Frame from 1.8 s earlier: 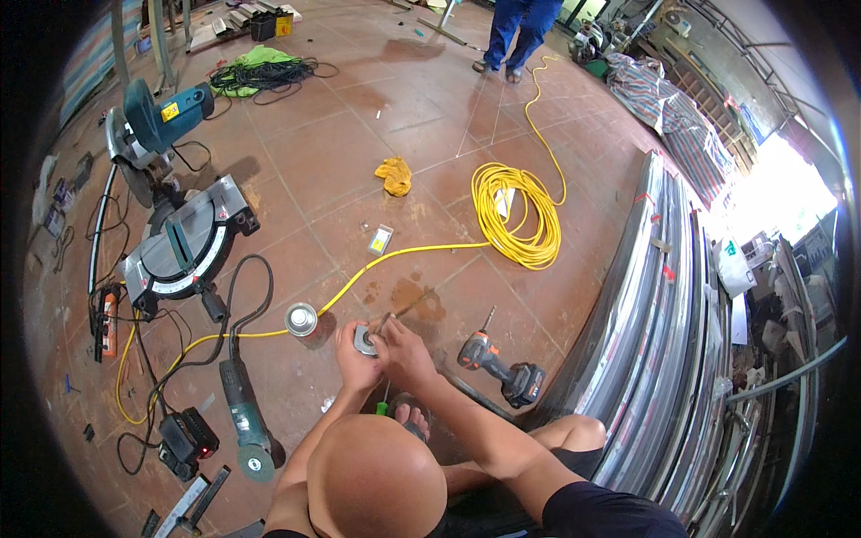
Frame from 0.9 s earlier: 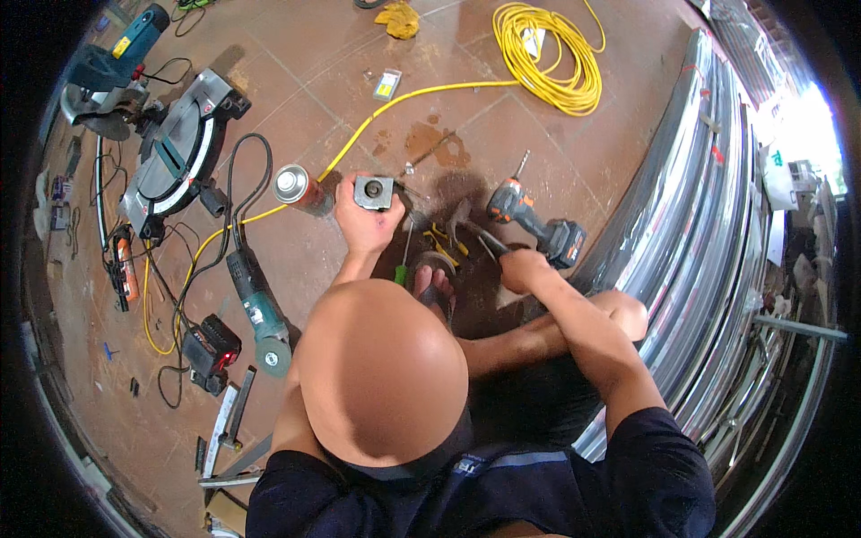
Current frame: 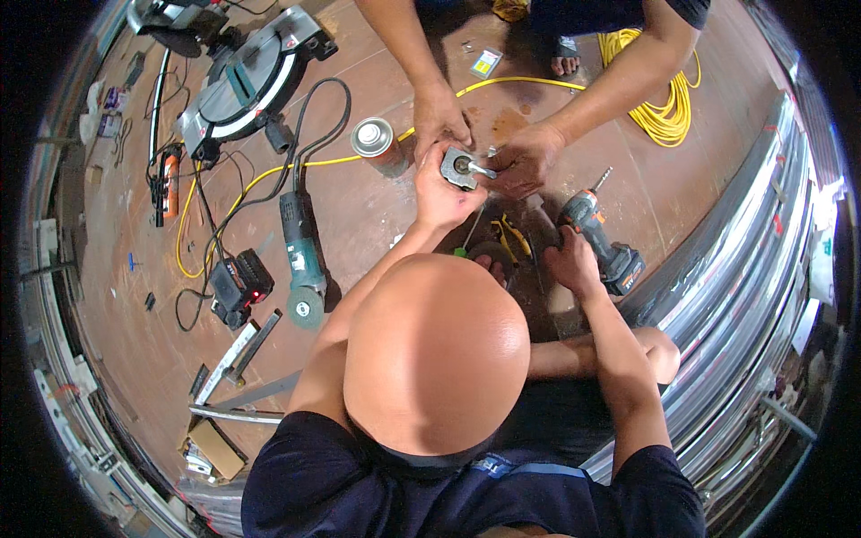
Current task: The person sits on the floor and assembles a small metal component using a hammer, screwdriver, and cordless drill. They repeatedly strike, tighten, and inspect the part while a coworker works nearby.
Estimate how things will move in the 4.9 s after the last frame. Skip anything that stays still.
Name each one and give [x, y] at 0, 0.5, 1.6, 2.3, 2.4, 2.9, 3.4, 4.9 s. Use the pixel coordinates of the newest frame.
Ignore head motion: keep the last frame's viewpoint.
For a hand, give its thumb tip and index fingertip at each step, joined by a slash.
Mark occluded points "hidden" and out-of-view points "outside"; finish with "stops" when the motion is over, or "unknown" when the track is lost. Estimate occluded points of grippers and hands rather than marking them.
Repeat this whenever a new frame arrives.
claw hammer: [545, 222] [620, 207] [534, 264] [511, 258] [510, 259] [512, 235] [498, 211] [413, 92]
right hand: [553, 249]/[562, 234] [605, 232]/[613, 217] [539, 283]/[547, 259] [522, 282]/[534, 267] [522, 282]/[533, 265] [526, 270]/[534, 239] [544, 241]/[544, 210] [438, 208]/[456, 199]

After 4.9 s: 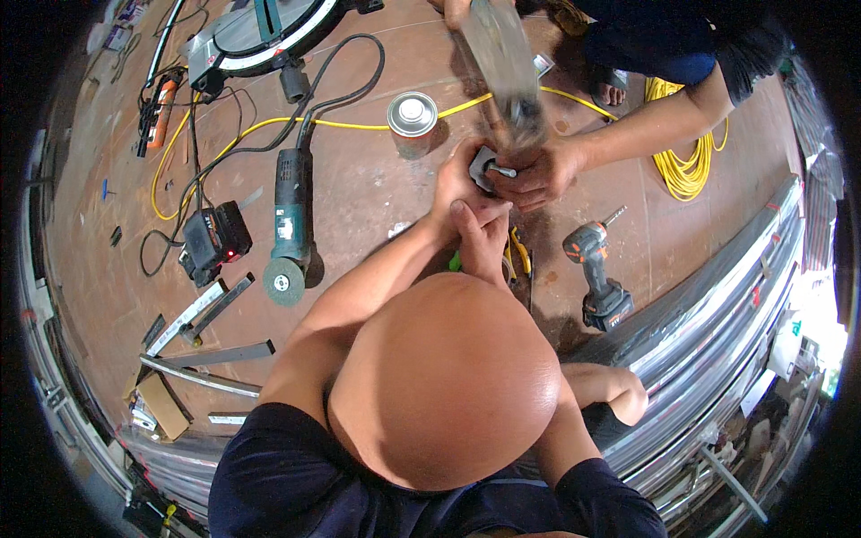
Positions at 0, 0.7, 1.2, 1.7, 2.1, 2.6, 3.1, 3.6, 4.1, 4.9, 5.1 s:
right hand: [452, 205]/[470, 198] [453, 206]/[489, 186] [454, 203]/[493, 180] [455, 207]/[497, 182] [455, 206]/[494, 183] [455, 203]/[497, 178] [454, 203]/[500, 177] [453, 205]/[504, 177] stops

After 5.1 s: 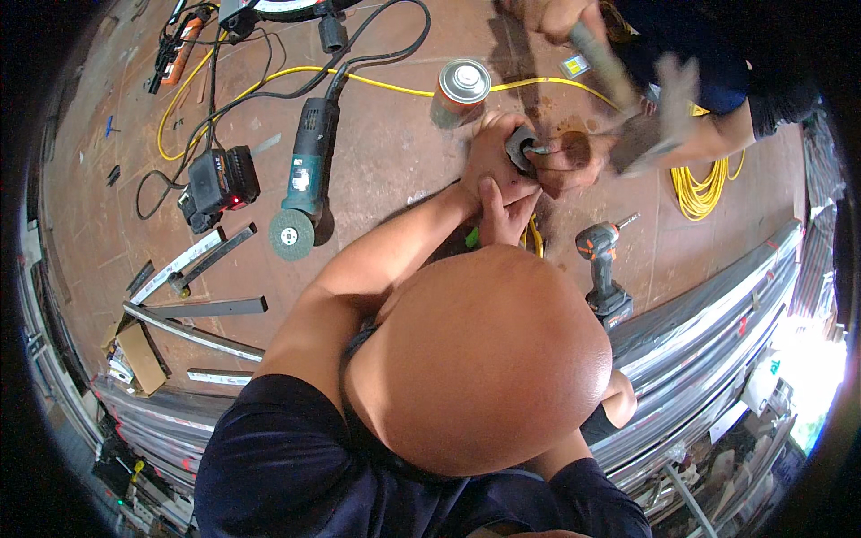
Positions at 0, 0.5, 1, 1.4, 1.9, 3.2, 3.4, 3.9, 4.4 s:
square metal block with round bore: [522, 151] [528, 156] [506, 138] [416, 155] [420, 177] [602, 301] [600, 301] [610, 301] [610, 302]
rusty metal cylinder: hidden hidden [502, 192] [488, 188] [563, 191] [591, 222] stops
left hand: [538, 177]/[526, 137] [544, 180]/[529, 138] [524, 168]/[516, 116] [409, 152]/[426, 128] [410, 160]/[426, 163] [591, 354]/[637, 295] [596, 361]/[654, 282] [594, 344]/[668, 300] [596, 342]/[664, 300]
right hand: [479, 179]/[535, 160] [478, 186]/[543, 164] [466, 201]/[526, 163] [463, 193]/[504, 169] [552, 202]/[581, 180] [608, 307]/[569, 268] [595, 284]/[564, 270] [613, 283]/[590, 267] [617, 289]/[591, 273]

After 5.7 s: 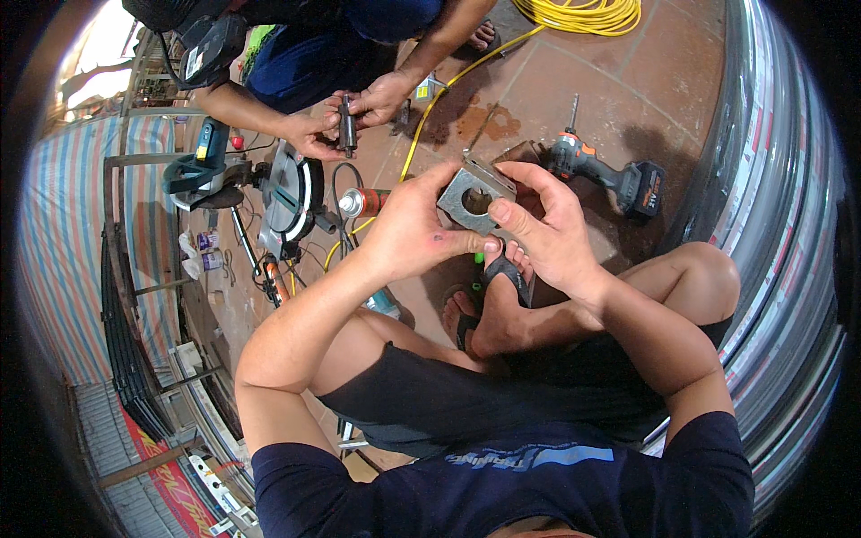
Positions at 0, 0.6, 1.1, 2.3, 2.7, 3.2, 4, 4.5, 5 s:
square metal block with round bore: [476, 199] [539, 132] [585, 90] [579, 95] [579, 95] [577, 95] [588, 76] [483, 59] [483, 59]
left hand: [495, 253]/[477, 180] [470, 323]/[495, 246] [469, 326]/[502, 249] [471, 326]/[502, 255] [471, 325]/[502, 255] [473, 325]/[503, 256] [474, 326]/[504, 258] [474, 325]/[500, 259] [479, 324]/[499, 275]
right hand: [489, 206]/[492, 176] [537, 142]/[552, 131] [583, 103]/[595, 99] [578, 106]/[587, 103] [579, 105]/[586, 105] [580, 104]/[584, 105] [590, 90]/[601, 84] [563, 88]/[576, 79] [536, 130]/[539, 125]

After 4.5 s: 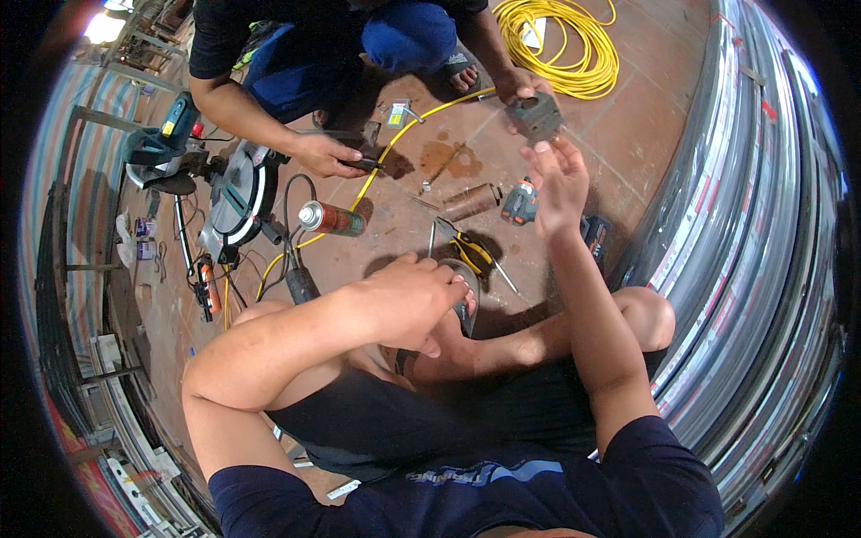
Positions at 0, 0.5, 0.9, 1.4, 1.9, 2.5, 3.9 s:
right hand: [537, 141]/[548, 135] [506, 176]/[507, 171] [498, 181]/[497, 176] [499, 181]/[497, 177] [497, 181]/[496, 177] [492, 182]/[491, 176] [505, 464]/[491, 423]

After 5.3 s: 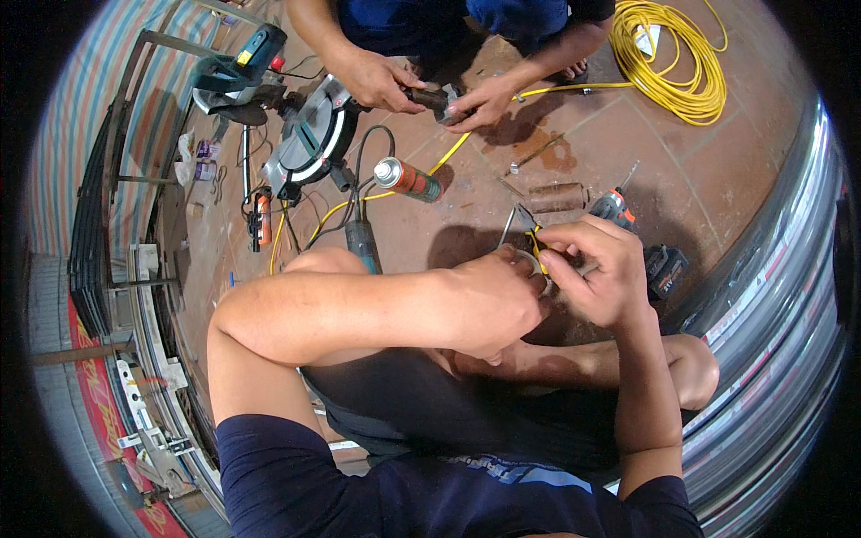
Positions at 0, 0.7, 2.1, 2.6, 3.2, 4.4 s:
square metal block with round bore: [449, 106] [449, 106] [449, 106] [449, 106] [449, 106] [518, 152]
left hand: [491, 347]/[517, 310] [491, 347]/[536, 301] [489, 345]/[534, 298] [489, 344]/[535, 298] [487, 342]/[535, 297] [511, 171]/[519, 141]
right hand: [545, 258]/[546, 238] [548, 257]/[548, 237] [546, 259]/[548, 234] [547, 261]/[548, 233] [550, 263]/[547, 230] [615, 239]/[627, 200]

